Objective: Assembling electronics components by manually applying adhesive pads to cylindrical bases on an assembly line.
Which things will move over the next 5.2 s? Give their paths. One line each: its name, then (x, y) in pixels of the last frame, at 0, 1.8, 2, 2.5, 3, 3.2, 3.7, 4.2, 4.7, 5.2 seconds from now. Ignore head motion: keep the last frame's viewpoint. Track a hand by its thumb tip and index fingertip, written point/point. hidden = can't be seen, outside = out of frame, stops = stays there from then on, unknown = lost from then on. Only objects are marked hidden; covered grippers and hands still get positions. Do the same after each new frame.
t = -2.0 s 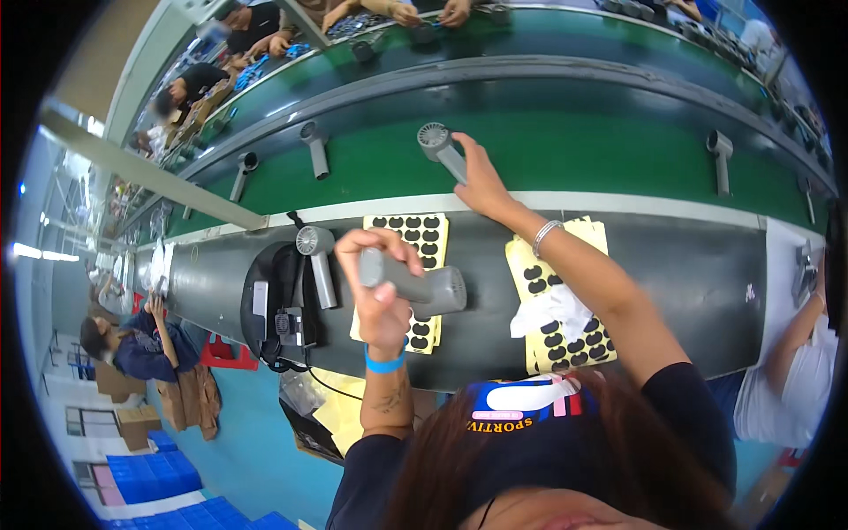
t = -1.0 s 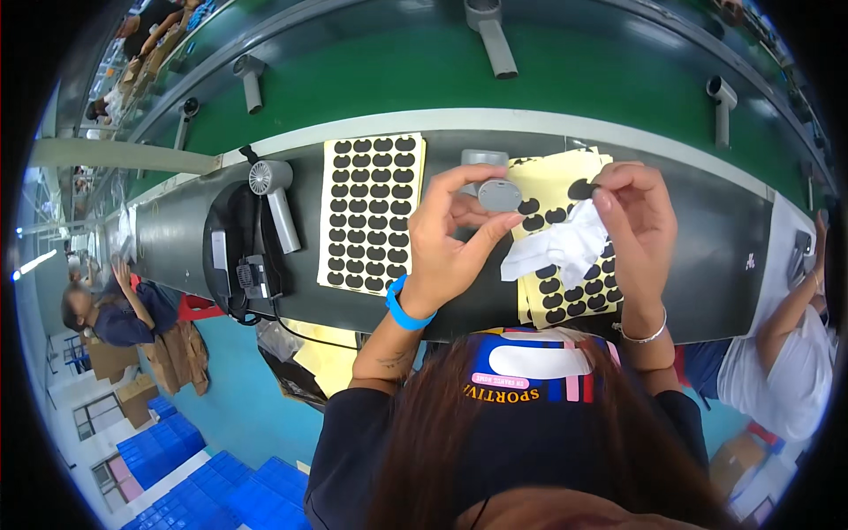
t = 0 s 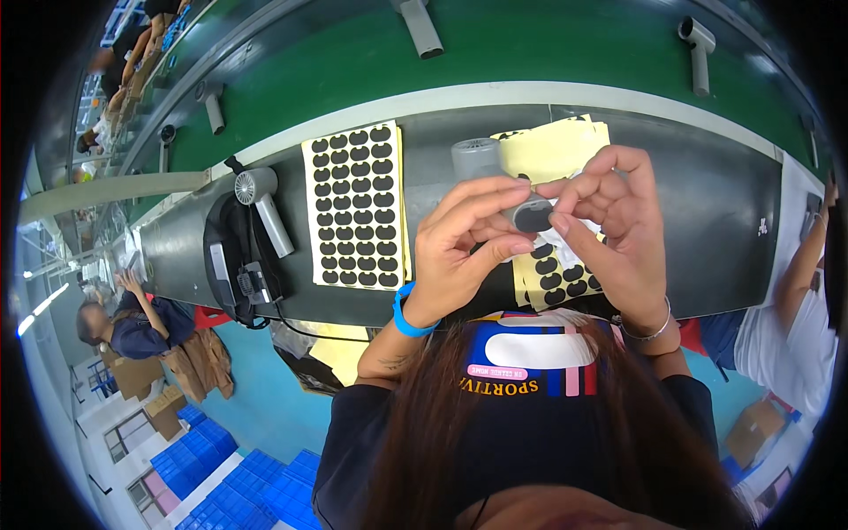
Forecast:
gray handheld fan: (498, 178) outside outside (434, 1) stops
gray handheld fan: (698, 56) (698, 56) (698, 56) (698, 56) (698, 56) (698, 56) (596, 12) (656, 12) (483, 192) (487, 185)
black adhesive pad: (533, 219) (482, 28) hidden hidden hidden hidden hidden hidden hidden hidden
black adhesive pad: hidden hidden hidden hidden hidden hidden hidden hidden (550, 205) (529, 215)
left hand: (523, 242)/(523, 192) (499, 34)/(493, 22) (486, 47)/(488, 33) (507, 200)/(512, 160) (501, 183)/(508, 148) (489, 158)/(505, 142) (553, 41)/(584, 45) (476, 70)/(459, 31) (535, 258)/(514, 161) (542, 269)/(526, 175)
right hand: (556, 220)/(585, 165) (579, 135)/(593, 115) (600, 138)/(607, 125) (528, 189)/(531, 176) (523, 187)/(527, 181) (520, 191)/(522, 184) (511, 194)/(517, 188) (526, 181)/(531, 178) (570, 212)/(600, 134) (556, 216)/(585, 149)

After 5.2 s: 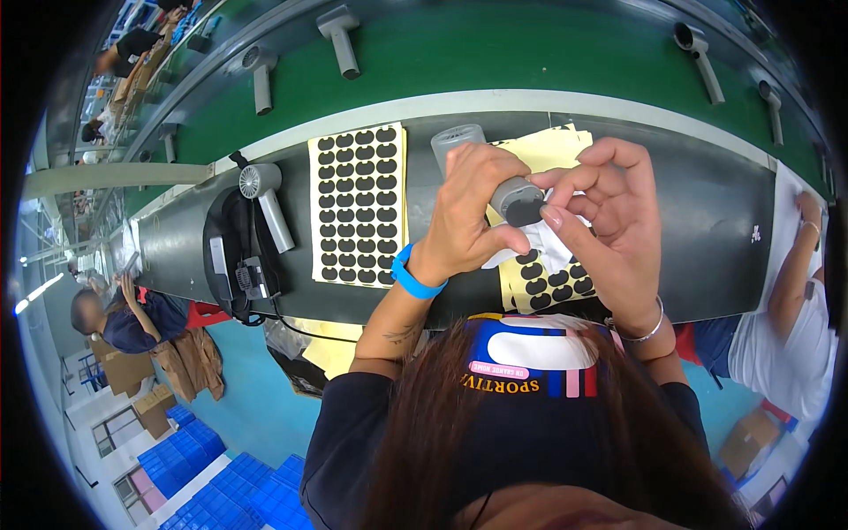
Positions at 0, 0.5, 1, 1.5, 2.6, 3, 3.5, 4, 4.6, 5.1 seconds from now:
gray handheld fan: (486, 172) (494, 165) (490, 168) (498, 161) (493, 173) (507, 179) (502, 177) (494, 172) (480, 172) (479, 182)
black adhesive pad: (525, 212) (523, 209) (520, 212) (522, 210) (521, 215) (524, 219) (522, 220) (519, 219) (507, 216) (507, 215)
left hand: (537, 265)/(523, 176) (535, 265)/(523, 177) (532, 270)/(523, 180) (533, 268)/(524, 179) (531, 272)/(523, 185) (529, 279)/(524, 183) (536, 271)/(523, 190) (537, 266)/(519, 190) (524, 231)/(514, 192) (520, 227)/(514, 195)
right hand: (551, 214)/(579, 151) (547, 211)/(579, 156) (548, 214)/(578, 159) (550, 215)/(580, 161) (548, 216)/(575, 166) (549, 218)/(578, 172) (546, 219)/(575, 172) (543, 218)/(570, 174) (534, 219)/(561, 178) (533, 219)/(557, 170)

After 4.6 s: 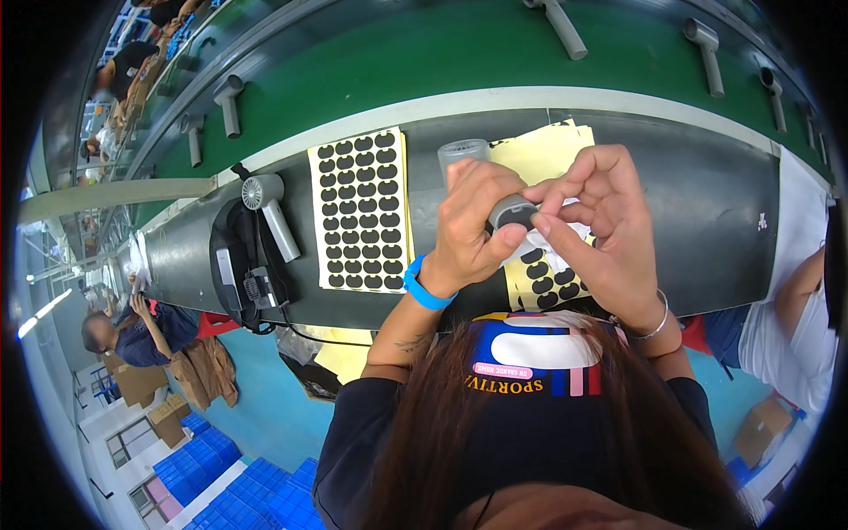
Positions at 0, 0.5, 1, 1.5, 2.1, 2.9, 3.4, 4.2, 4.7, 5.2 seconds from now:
gray handheld fan: (488, 183) (487, 191) (492, 193) (484, 196) (543, 158) (562, 8) stops
gray handheld fan: (559, 23) (559, 23) (559, 23) (559, 23) (559, 23) (415, 18) (491, 153) (534, 204) (528, 227) (541, 248)
crumpled white cloth: (550, 241) (550, 241) (550, 241) (550, 241) (550, 241) (550, 241) (551, 278) stops
black adhesive pad: hidden hidden hidden hidden hidden hidden (586, 193) (598, 182) (604, 177) (587, 296)
left hand: (533, 233)/(521, 192) (529, 229)/(521, 195) (529, 231)/(520, 198) (519, 233)/(513, 200) (584, 224)/(579, 208) (437, 51)/(425, 26) (503, 203)/(496, 161) (525, 230)/(536, 198) (533, 233)/(539, 200) (552, 265)/(560, 225)
right hand: (543, 221)/(569, 177) (542, 220)/(564, 169) (548, 221)/(574, 174) (542, 212)/(571, 155) (585, 138)/(540, 141) (552, 133)/(548, 121) (584, 270)/(576, 259) (595, 177)/(598, 170) (613, 170)/(613, 167) (601, 275)/(638, 231)

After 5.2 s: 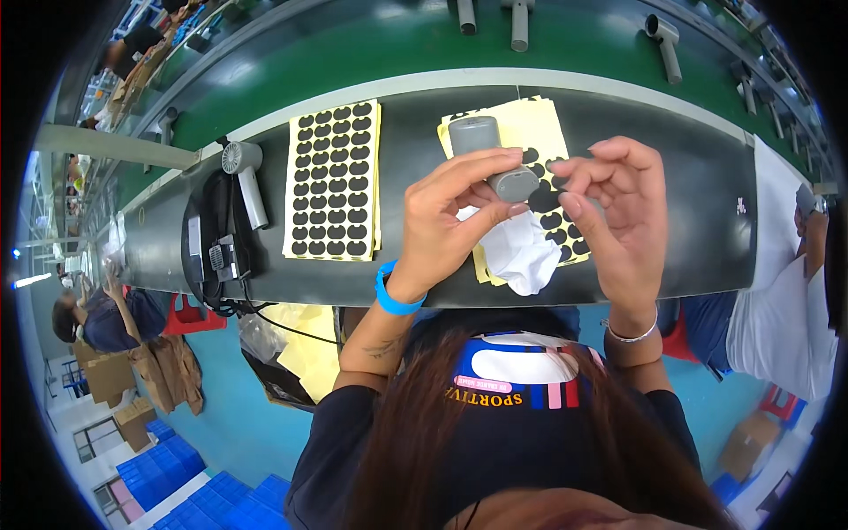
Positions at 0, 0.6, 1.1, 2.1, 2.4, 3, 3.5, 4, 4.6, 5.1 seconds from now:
gray handheld fan: (490, 154) (489, 158) (492, 156) (494, 162) (467, 160) (422, 114) (374, 13) stops
gray handheld fan: (665, 48) (665, 48) (665, 48) (665, 48) (665, 48) (665, 48) (665, 48) (665, 48) (665, 48) (506, 6)
black adhesive pad: (545, 200) (523, 200) (523, 197) (533, 204) (494, 189) (430, 140) (352, 48) stops
black adhesive pad: hidden hidden hidden hidden hidden hidden (520, 154) (525, 158) (549, 31) outside
left hand: (512, 208)/(516, 158) (513, 222)/(521, 171) (511, 220)/(520, 172) (522, 222)/(532, 177) (495, 203)/(502, 162) (415, 146)/(442, 124) (489, 196)/(493, 173) (520, 212)/(504, 159) stops
right hand: (562, 201)/(592, 147) (547, 206)/(572, 161) (546, 204)/(571, 161) (555, 202)/(576, 163) (554, 188)/(564, 134) (490, 150)/(457, 108) (526, 52)/(506, 27) (541, 156)/(545, 148) (559, 37)/(566, 35) (574, 19)/outside

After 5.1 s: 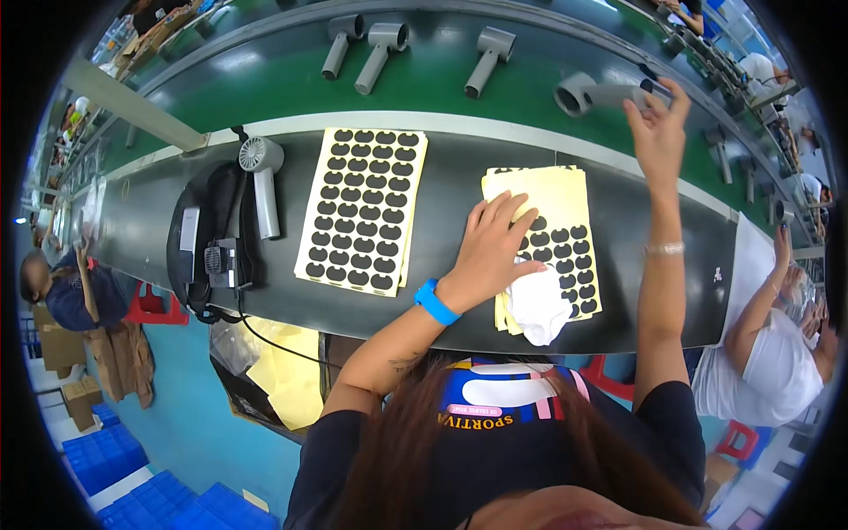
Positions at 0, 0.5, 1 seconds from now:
gray handheld fan: (379, 56) (369, 48) (364, 66)
gray handheld fan: (599, 95) (579, 203) (666, 202)
black adhesive pad: (648, 72) (644, 172) hidden
left hand: (542, 267)/(535, 214) (377, 84)/(370, 60) (365, 36)/(336, 18)
right hand: (625, 105)/(654, 85) (601, 226)/(625, 190) (700, 231)/(730, 237)

